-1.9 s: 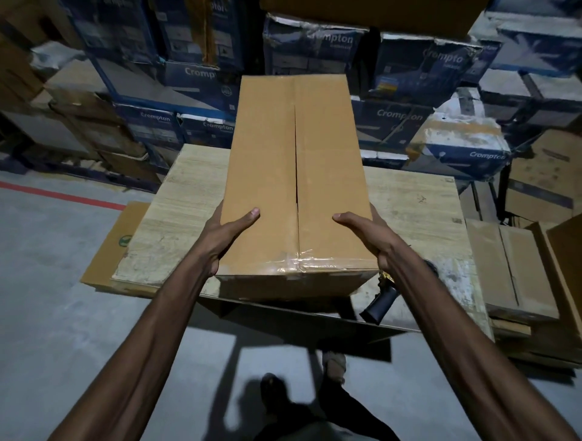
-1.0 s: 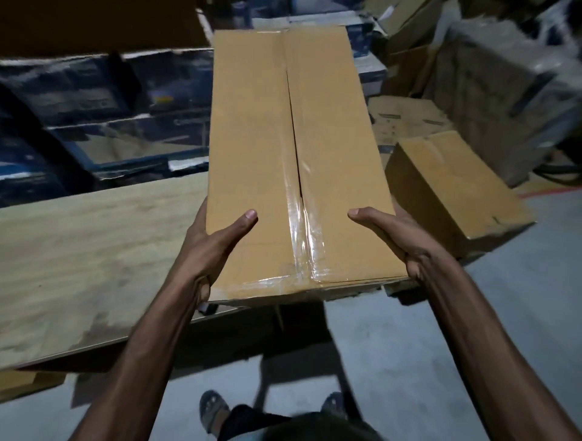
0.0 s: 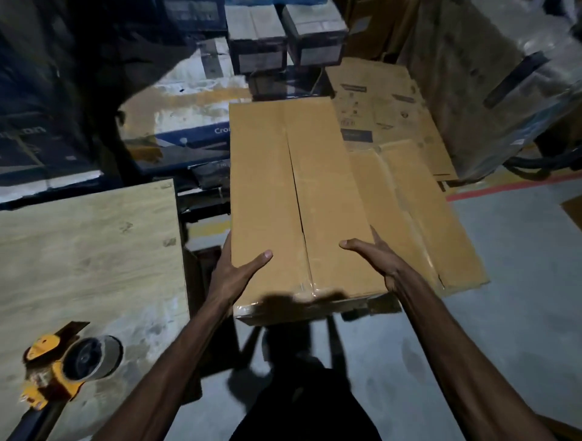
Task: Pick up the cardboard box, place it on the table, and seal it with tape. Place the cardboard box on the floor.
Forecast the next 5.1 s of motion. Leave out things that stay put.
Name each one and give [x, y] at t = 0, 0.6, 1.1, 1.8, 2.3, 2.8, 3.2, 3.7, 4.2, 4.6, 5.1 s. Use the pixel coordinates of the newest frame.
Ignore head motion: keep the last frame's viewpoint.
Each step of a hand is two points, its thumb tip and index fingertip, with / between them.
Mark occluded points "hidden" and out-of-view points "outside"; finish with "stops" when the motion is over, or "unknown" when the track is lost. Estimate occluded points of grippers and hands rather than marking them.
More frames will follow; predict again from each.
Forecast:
plain long cardboard box: [298, 205] [293, 208] [292, 212] [291, 217] stops
left hand: [271, 251]/[245, 226] [282, 243]/[258, 225] unknown
right hand: [340, 239]/[365, 221] [329, 232]/[339, 224] unknown

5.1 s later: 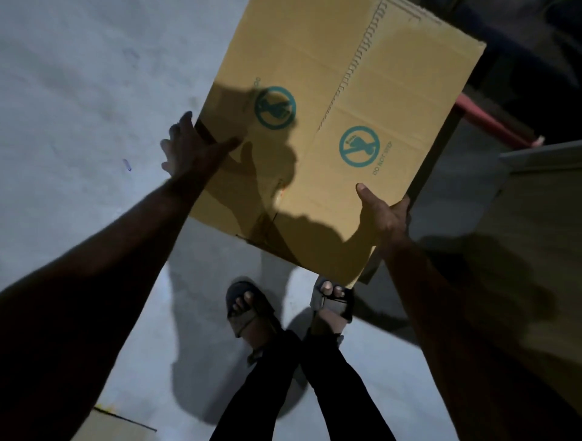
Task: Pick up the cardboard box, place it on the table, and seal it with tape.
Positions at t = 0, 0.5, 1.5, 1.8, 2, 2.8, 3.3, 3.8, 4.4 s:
cardboard box with green symbols: [320, 132] [305, 126] hidden hidden hidden hidden hidden hidden hidden
left hand: [241, 137]/[196, 121] [210, 100]/[164, 123] unknown
right hand: [359, 193]/[392, 193] [382, 173]/[411, 176] unknown

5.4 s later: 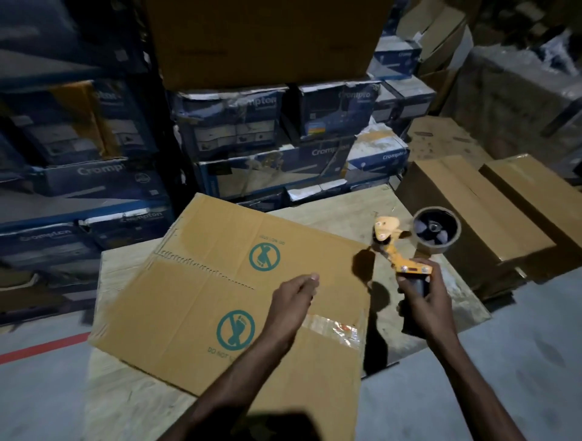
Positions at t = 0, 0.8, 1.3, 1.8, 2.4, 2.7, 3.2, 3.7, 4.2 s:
yellow and black tape dispenser: [411, 253] [248, 284] [239, 280] [237, 273] [236, 256] [230, 256] [230, 261] [229, 264] [223, 261]
left hand: [317, 275]/[322, 278] [195, 308]/[199, 306] [184, 306]/[191, 305] [171, 282]/[172, 281] [139, 239]/[139, 241] [143, 241]/[143, 244] [147, 247]/[147, 250] [157, 248]/[155, 257] [157, 256]/[158, 237]
right hand: [402, 280]/[412, 263] [232, 326]/[221, 299] [237, 314]/[225, 287] [224, 298]/[213, 279] [235, 278]/[220, 257] [232, 279]/[217, 255] [231, 281]/[218, 261] [230, 283]/[219, 263] [223, 276]/[214, 261]

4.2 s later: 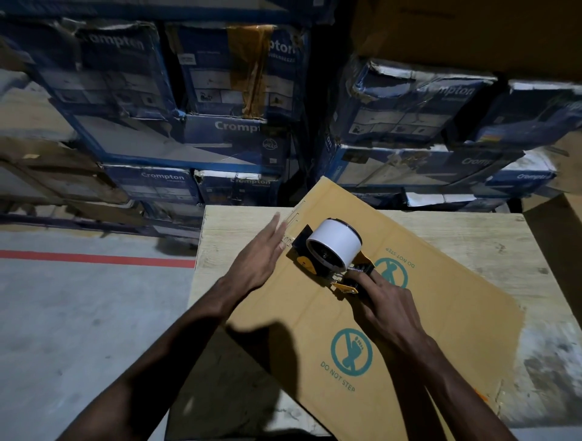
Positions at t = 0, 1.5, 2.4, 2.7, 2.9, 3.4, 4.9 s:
cardboard box with green symbols: [368, 311] [368, 311] [368, 311] [368, 311] [368, 311] [368, 311] [357, 302]
yellow and black tape dispenser: [332, 259] [400, 313] [455, 359] [497, 388] [498, 390] [504, 389] [514, 402]
left hand: [282, 243]/[284, 220] [330, 302]/[331, 262] [358, 320]/[362, 285] [362, 324]/[364, 285] [382, 350]/[377, 296] outside/[456, 365] [443, 410]/[451, 353]
right hand: [354, 292]/[347, 271] [434, 358]/[432, 338] [499, 406]/[492, 386] outside/[544, 427] outside/[549, 432] outside/[549, 429] outside/[548, 437]

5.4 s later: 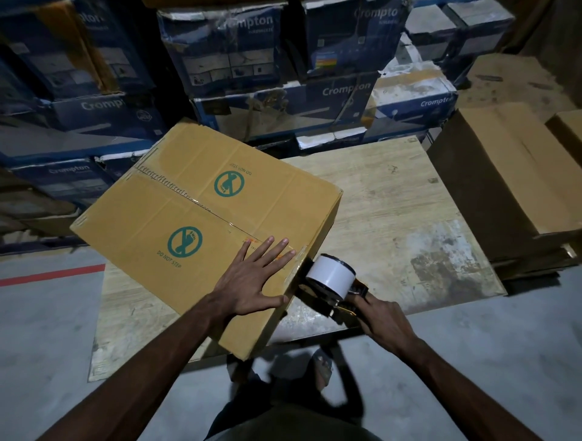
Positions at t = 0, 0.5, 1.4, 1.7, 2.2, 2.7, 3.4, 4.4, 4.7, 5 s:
cardboard box with green symbols: [214, 223] [213, 224] [211, 220] [211, 220] [187, 242] [167, 243] [151, 256] stops
yellow and black tape dispenser: [330, 289] [326, 281] [364, 231] [324, 159] [283, 228] [209, 286] [141, 325] [132, 333] [141, 330] [145, 336]
left hand: [289, 296]/[292, 248] [288, 308]/[294, 249] [279, 313]/[275, 263] [264, 325]/[272, 279] [178, 383]/[179, 332] [75, 381]/[38, 337] [92, 326]/[117, 329] [73, 348]/[121, 351] [103, 352]/[123, 358] [117, 367]/[133, 364]
right hand: [361, 323]/[351, 301] [344, 313]/[339, 300] [328, 260]/[352, 239] [313, 188]/[330, 164] [271, 258]/[291, 238] [195, 324]/[214, 302] [160, 367]/[152, 337] [157, 369]/[147, 338] [160, 370]/[155, 338] [156, 376]/[148, 345]

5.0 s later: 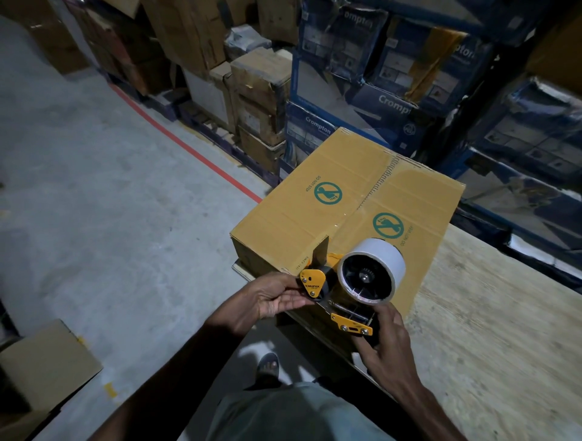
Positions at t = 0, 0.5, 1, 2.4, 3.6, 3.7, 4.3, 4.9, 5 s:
yellow and black tape dispenser: [348, 289] [320, 276] [286, 244] [288, 256] [286, 255] [285, 255] [280, 253] [325, 288] [326, 287]
left hand: [304, 287]/[308, 294] [277, 273]/[281, 274] [242, 245]/[245, 248] [232, 225]/[231, 229] [238, 256]/[234, 225] [240, 254]/[231, 225] [242, 248]/[245, 230] [245, 253]/[246, 234] [245, 255]/[245, 233]
right hand: [353, 327]/[361, 301] [332, 311]/[336, 281] [295, 276]/[297, 243] [303, 288]/[303, 266] [304, 289]/[302, 265] [299, 285]/[300, 263] [296, 282]/[300, 269] [350, 341]/[346, 308] [349, 337]/[345, 306]

